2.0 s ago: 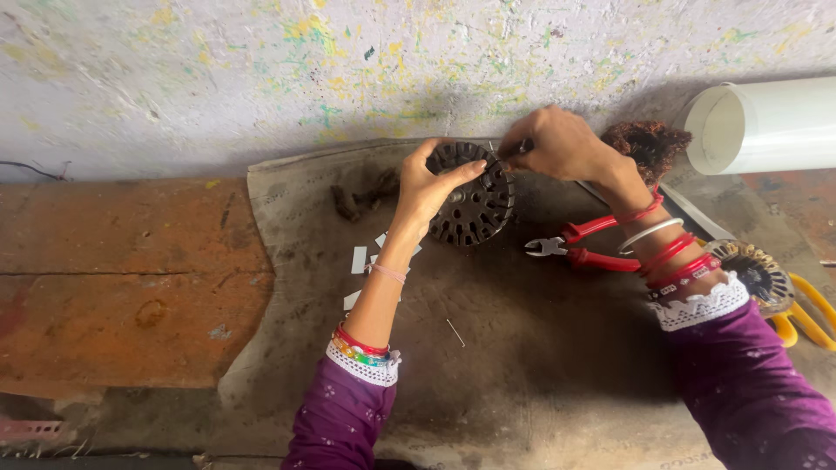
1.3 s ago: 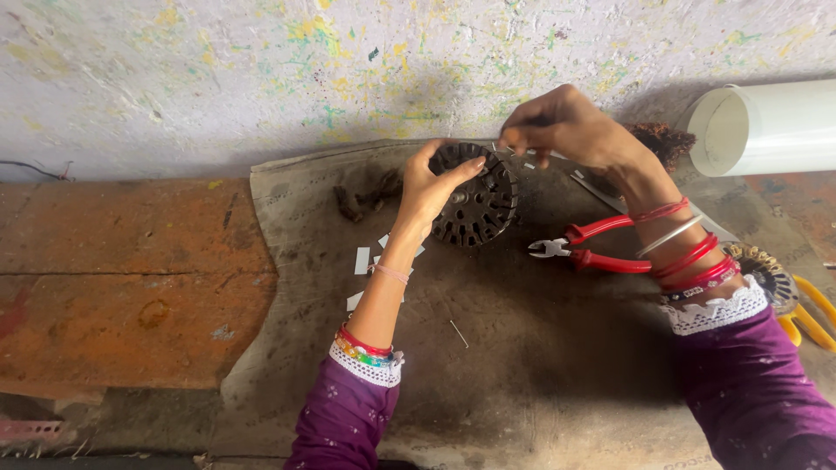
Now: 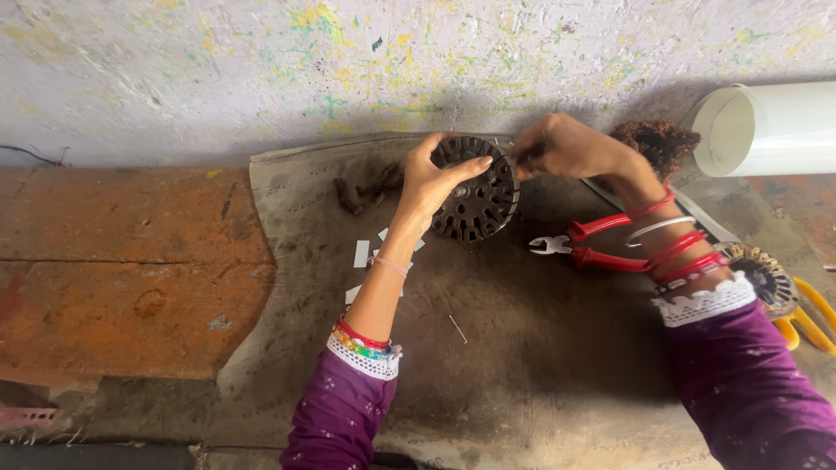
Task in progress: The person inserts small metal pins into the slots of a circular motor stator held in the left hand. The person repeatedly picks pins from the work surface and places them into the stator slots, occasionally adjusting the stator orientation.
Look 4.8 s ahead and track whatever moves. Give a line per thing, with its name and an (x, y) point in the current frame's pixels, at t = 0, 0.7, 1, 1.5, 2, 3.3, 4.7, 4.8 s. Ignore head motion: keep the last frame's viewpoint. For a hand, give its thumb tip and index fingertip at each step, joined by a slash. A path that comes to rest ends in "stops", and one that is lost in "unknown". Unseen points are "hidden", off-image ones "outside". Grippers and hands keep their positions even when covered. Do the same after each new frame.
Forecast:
right hand: (522, 172)/(516, 171) (542, 169)/(539, 163) (540, 188)/(547, 191) (546, 169)/(547, 176) (502, 131)/(508, 121) (521, 131)/(514, 119) (535, 131)/(529, 135) (523, 113)/(522, 117)

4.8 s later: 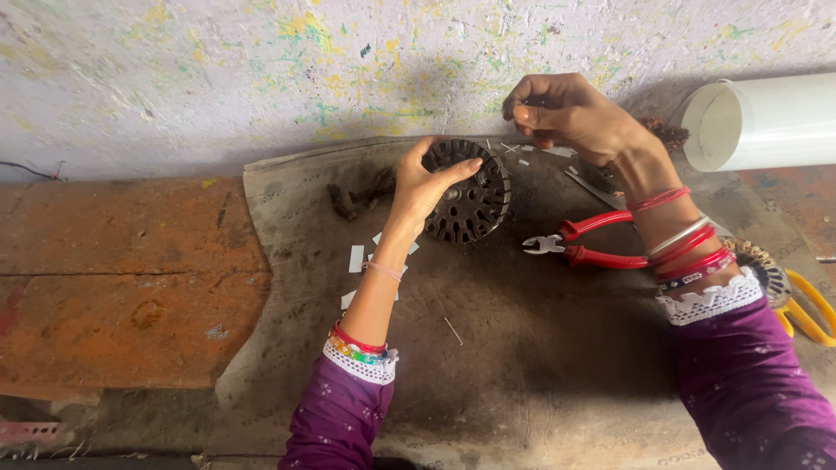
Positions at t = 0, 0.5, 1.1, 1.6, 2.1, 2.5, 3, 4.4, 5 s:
right hand: (511, 116)/(511, 120) (503, 123)/(499, 132) (532, 188)/(539, 182) (514, 111)/(514, 117) (520, 166)/(525, 156) (504, 155)/(514, 142) (540, 189)/(552, 187) (507, 165)/(499, 153) (539, 197)/(537, 196)

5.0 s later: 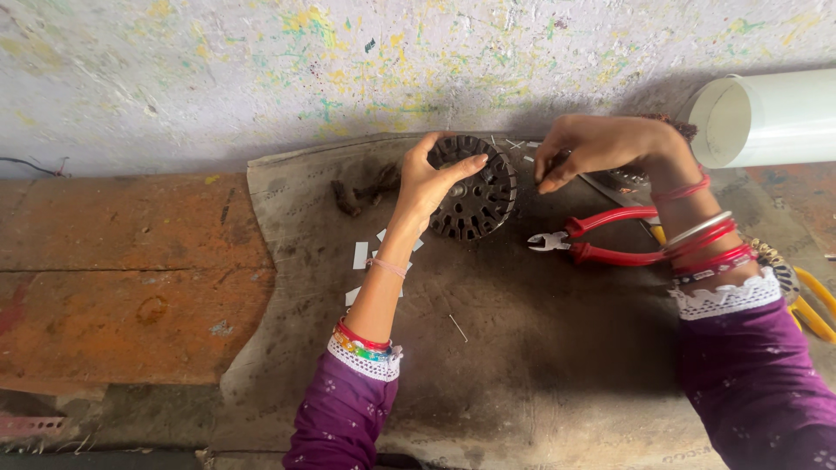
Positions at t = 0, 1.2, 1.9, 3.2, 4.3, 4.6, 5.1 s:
right hand: (543, 192)/(542, 191) (543, 189)/(536, 183) (515, 155)/(504, 137) (536, 144)/(515, 140) (529, 187)/(532, 191) (541, 168)/(543, 169) (543, 156)/(545, 149)

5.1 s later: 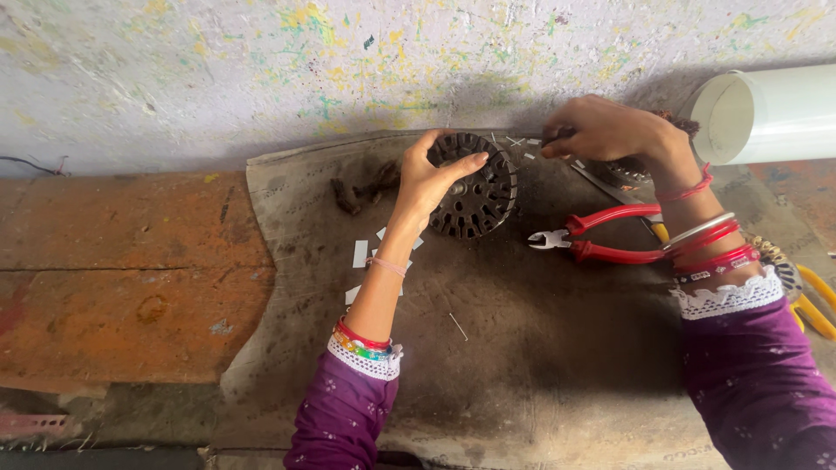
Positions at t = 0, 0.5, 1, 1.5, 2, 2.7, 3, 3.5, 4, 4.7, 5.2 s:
right hand: (541, 153)/(543, 146) (555, 179)/(568, 179) (523, 161)/(500, 141) (527, 146)/(522, 132) (555, 170)/(555, 174) (520, 145)/(517, 129) (545, 159)/(541, 165) (532, 124)/(511, 120) (539, 178)/(545, 169) (540, 156)/(555, 166) (528, 142)/(521, 130)

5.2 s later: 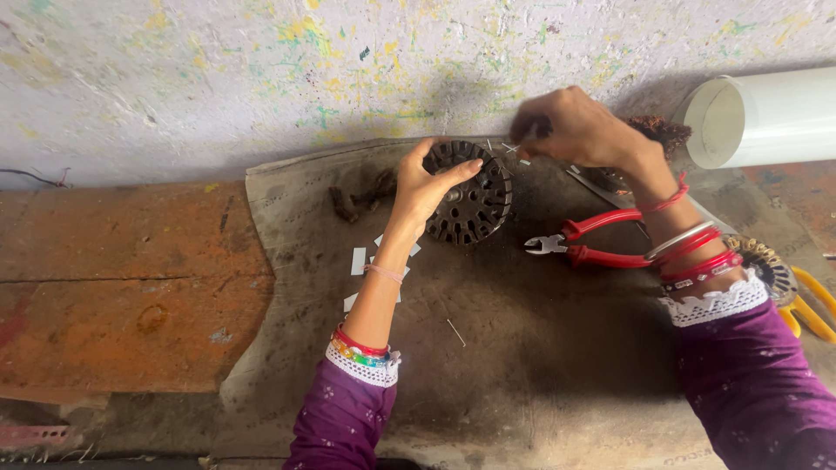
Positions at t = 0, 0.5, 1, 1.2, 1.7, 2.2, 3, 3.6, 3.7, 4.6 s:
left hand: (478, 164)/(463, 141) (478, 166)/(462, 146) (473, 185)/(437, 139) (482, 185)/(439, 139) (482, 184)/(442, 139) (478, 178)/(456, 143) (476, 172)/(459, 145) (478, 171)/(456, 141) (478, 168)/(462, 144) (479, 171)/(462, 146)
right hand: (523, 149)/(516, 137) (533, 171)/(526, 180) (508, 158)/(487, 137) (513, 148)/(507, 144) (532, 173)/(531, 164) (533, 189)/(534, 186) (532, 168)/(536, 168) (504, 145)/(487, 126) (508, 148)/(494, 132) (498, 126)/(491, 131)

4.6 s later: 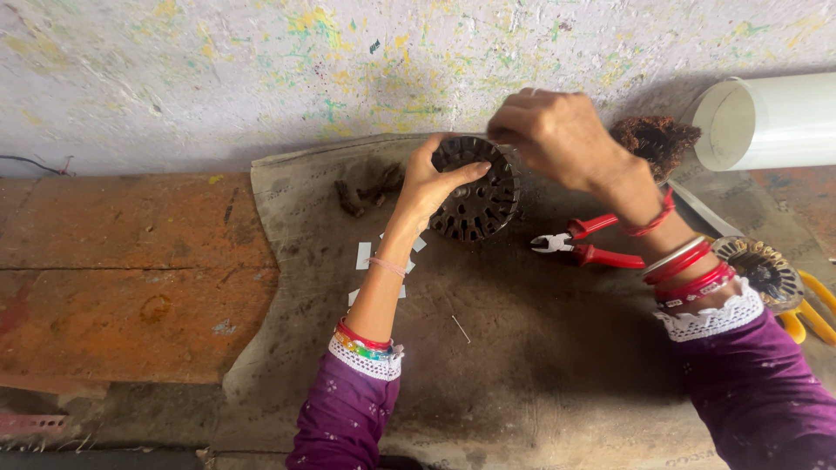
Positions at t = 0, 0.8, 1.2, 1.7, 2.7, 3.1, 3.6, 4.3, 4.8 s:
left hand: (486, 169)/(470, 143) (485, 176)/(464, 141) (488, 175)/(464, 141) (490, 176)/(471, 139) (483, 168)/(454, 135) (482, 164)/(464, 141) stops
right hand: (507, 123)/(500, 129) (549, 142)/(542, 147) (550, 187)/(543, 192) (513, 154)/(493, 139) (543, 115)/(547, 111) (543, 182)/(544, 181) (498, 142)/(484, 123) (497, 130)/(490, 120) (524, 133)/(527, 124)

